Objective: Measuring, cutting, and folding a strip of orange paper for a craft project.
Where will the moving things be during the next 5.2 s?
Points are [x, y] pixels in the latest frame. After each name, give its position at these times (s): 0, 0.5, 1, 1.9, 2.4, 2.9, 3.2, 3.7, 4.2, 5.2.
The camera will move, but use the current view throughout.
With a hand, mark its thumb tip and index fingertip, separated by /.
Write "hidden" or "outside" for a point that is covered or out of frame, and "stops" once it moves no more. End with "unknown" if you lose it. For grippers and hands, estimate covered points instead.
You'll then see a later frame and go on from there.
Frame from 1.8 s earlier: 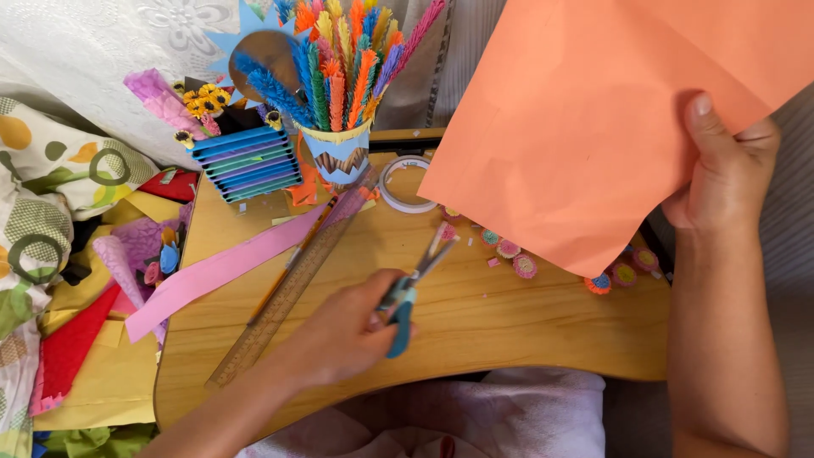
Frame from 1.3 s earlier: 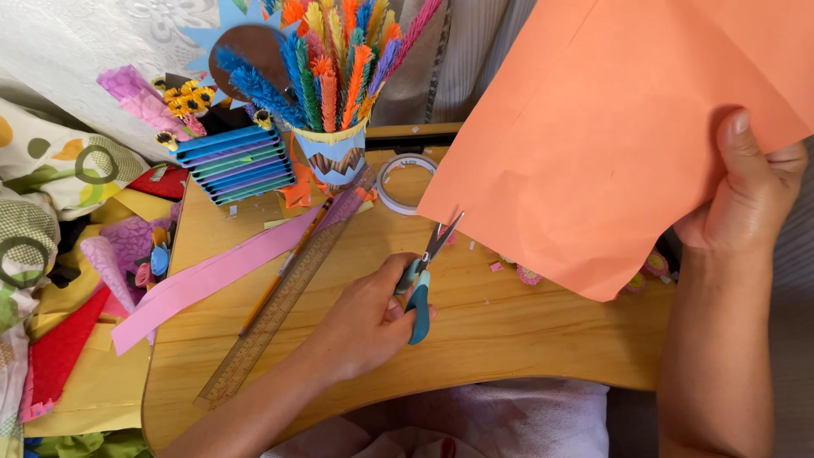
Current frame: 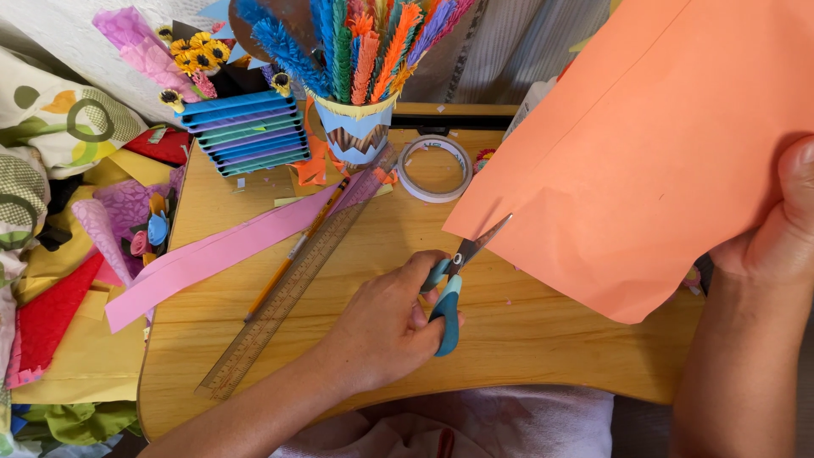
orange paper sheet: [655, 134] [652, 135] [653, 137] [652, 138] [654, 139] [671, 130] [675, 132] [656, 132] [644, 126] [643, 127]
left hand: [453, 321]/[451, 276] [453, 322]/[451, 275] [451, 323]/[451, 275] [456, 323]/[450, 278] [450, 322]/[444, 289] [451, 321]/[442, 298] [452, 319]/[443, 298] [451, 323]/[451, 281] [458, 318]/[443, 288] [454, 313]/[438, 304]
right hand: [803, 152]/[784, 75] [795, 152]/[778, 80] [796, 155]/[781, 81] [796, 157]/[778, 83] [800, 157]/[781, 77] [795, 155]/[783, 92] [800, 155]/[806, 93] [762, 157]/[779, 112] [747, 158]/[761, 113] [752, 157]/[766, 111]

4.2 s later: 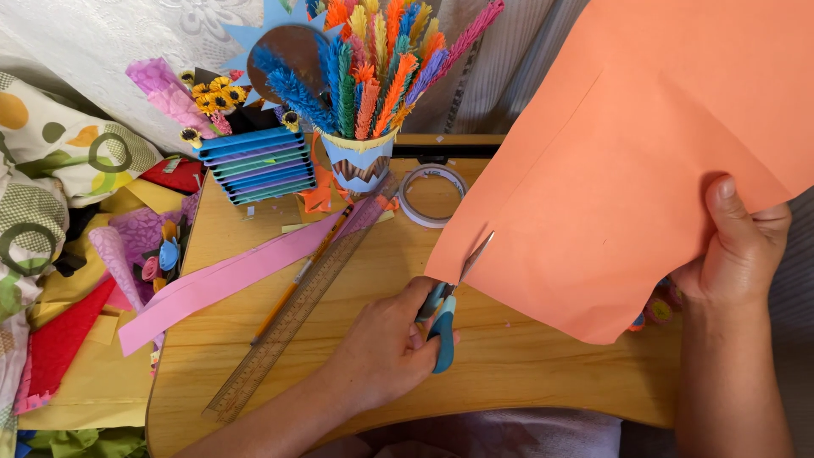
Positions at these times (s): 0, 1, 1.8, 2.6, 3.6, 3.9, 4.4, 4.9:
orange paper sheet: [626, 155] [625, 157] [611, 162] [608, 158] [602, 165] [594, 168] stops
teal-handled scissors: [449, 293] [449, 290] [448, 286] [449, 282] [452, 280] stops
left hand: [456, 338]/[442, 309] [452, 333]/[437, 325] [455, 327]/[436, 282] [450, 325]/[418, 327] [438, 328]/[437, 289] [438, 327]/[435, 306] [446, 322]/[431, 316] [448, 324]/[428, 321]
right hand: [720, 184]/[731, 144] [724, 184]/[736, 141] [704, 194]/[712, 155] [699, 194]/[708, 155] [689, 193]/[704, 154] [677, 200]/[688, 166] stops

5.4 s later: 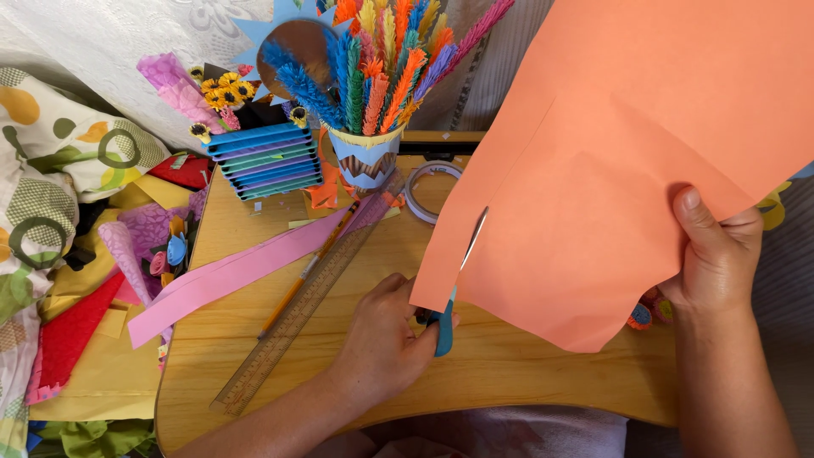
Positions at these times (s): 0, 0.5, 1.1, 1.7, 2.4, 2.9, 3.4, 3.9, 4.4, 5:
orange paper sheet: [600, 160] [578, 168] [577, 169] [578, 168] [564, 175] stops
teal-handled scissors: [457, 272] [453, 270] [451, 268] [452, 269] [449, 263] stops
left hand: [451, 318]/[424, 328] [427, 319]/[446, 312] [434, 318]/[444, 314] [446, 312]/[443, 312] [437, 311]/[438, 305] [439, 310]/[438, 311] [438, 311]/[442, 311] [426, 312]/[428, 307] [437, 303]/[433, 302] [437, 305]/[433, 306]
right hand: [686, 194]/[692, 171] [651, 203]/[656, 187] [649, 204]/[653, 187] [651, 203]/[653, 187] [631, 213]/[634, 190] [633, 211]/[637, 190] [633, 212]/[636, 192] [618, 221]/[619, 200] [612, 227]/[615, 201] [615, 229]/[619, 203]

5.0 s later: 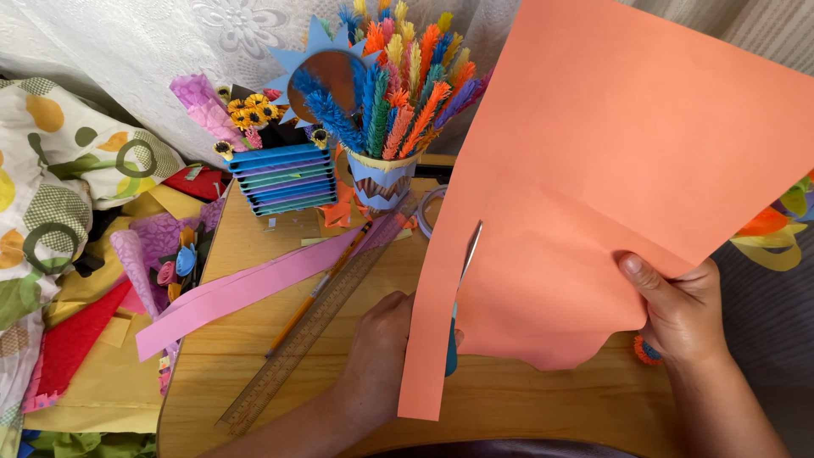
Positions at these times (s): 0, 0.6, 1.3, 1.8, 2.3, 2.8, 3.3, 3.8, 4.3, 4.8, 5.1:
orange paper sheet: [572, 210] [565, 220] [565, 219] [553, 232] [551, 239] [553, 237] [544, 248] [543, 250] [544, 250] [537, 257] [528, 263]
left hand: [448, 333]/[445, 333] [449, 329]/[439, 339] [439, 338]/[447, 333] [449, 324]/[448, 324] [446, 321]/[434, 330] [435, 330]/[443, 328] [448, 326]/[441, 321] [433, 333]/[444, 328] [429, 339]/[443, 336] [431, 336]/[436, 328] [435, 327]/[432, 337]
right hand: [628, 264]/[632, 237] [613, 277]/[618, 250] [614, 275]/[619, 248] [600, 283]/[603, 262] [590, 287]/[591, 268] [591, 287]/[593, 269] [585, 292]/[586, 269] [582, 296]/[579, 277] [584, 298]/[580, 279] [580, 301]/[578, 283] [574, 304]/[569, 288]

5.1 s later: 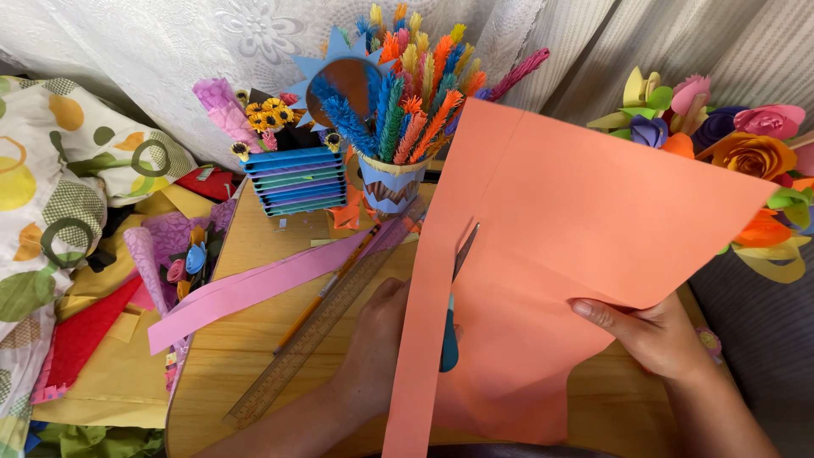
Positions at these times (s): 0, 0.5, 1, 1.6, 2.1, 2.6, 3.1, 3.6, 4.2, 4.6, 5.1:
orange paper sheet: [534, 270] [533, 262] [535, 260] [535, 263] [525, 296] [533, 265] [522, 279] [520, 289] [520, 285] [520, 286] [514, 296]
left hand: [442, 329]/[438, 339] [436, 332]/[438, 344] [443, 329]/[445, 330] [433, 331]/[449, 334] [434, 335]/[447, 329] [459, 319]/[438, 352] [425, 323]/[440, 324] [435, 331]/[427, 327] [429, 333]/[438, 328] [430, 332]/[435, 328] [449, 326]/[433, 324]
right hand: [578, 311]/[574, 295] [579, 311]/[575, 290] [579, 307]/[580, 278] [619, 281]/[623, 265] [593, 292]/[597, 267] [599, 294]/[602, 253] [586, 299]/[575, 275] [589, 285]/[598, 248] [586, 282]/[593, 246] [586, 282]/[594, 242] [579, 285]/[585, 245]

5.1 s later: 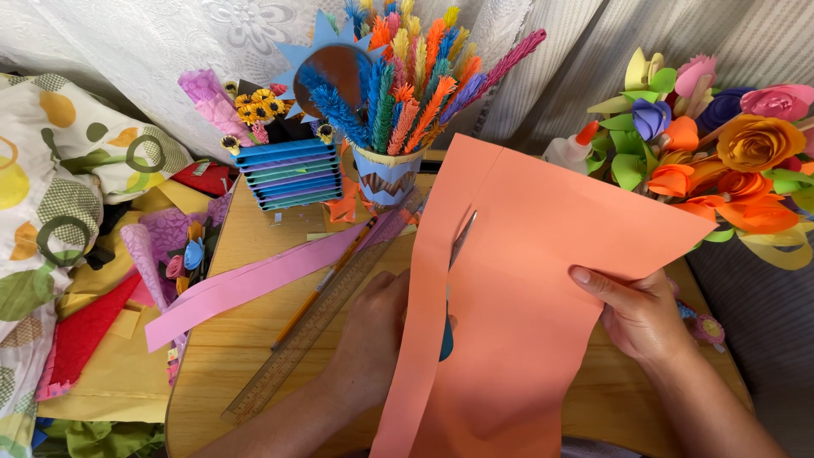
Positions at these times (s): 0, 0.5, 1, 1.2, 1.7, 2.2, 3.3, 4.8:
orange paper sheet: [513, 288] [511, 289] [512, 287] [511, 287] [510, 299] [510, 300] [504, 310] [504, 309]
left hand: [445, 320]/[429, 318] [433, 322]/[423, 324] [432, 324]/[429, 324] [434, 327]/[436, 324] [446, 321]/[430, 321] [436, 328]/[438, 323] [446, 318]/[429, 325] [425, 327]/[441, 320]
right hand: [579, 276]/[585, 234] [577, 276]/[585, 231] [578, 275]/[586, 230] [578, 274]/[585, 232] [571, 283]/[573, 240] [570, 281]/[572, 240] [562, 286]/[560, 242] [560, 288]/[559, 243]

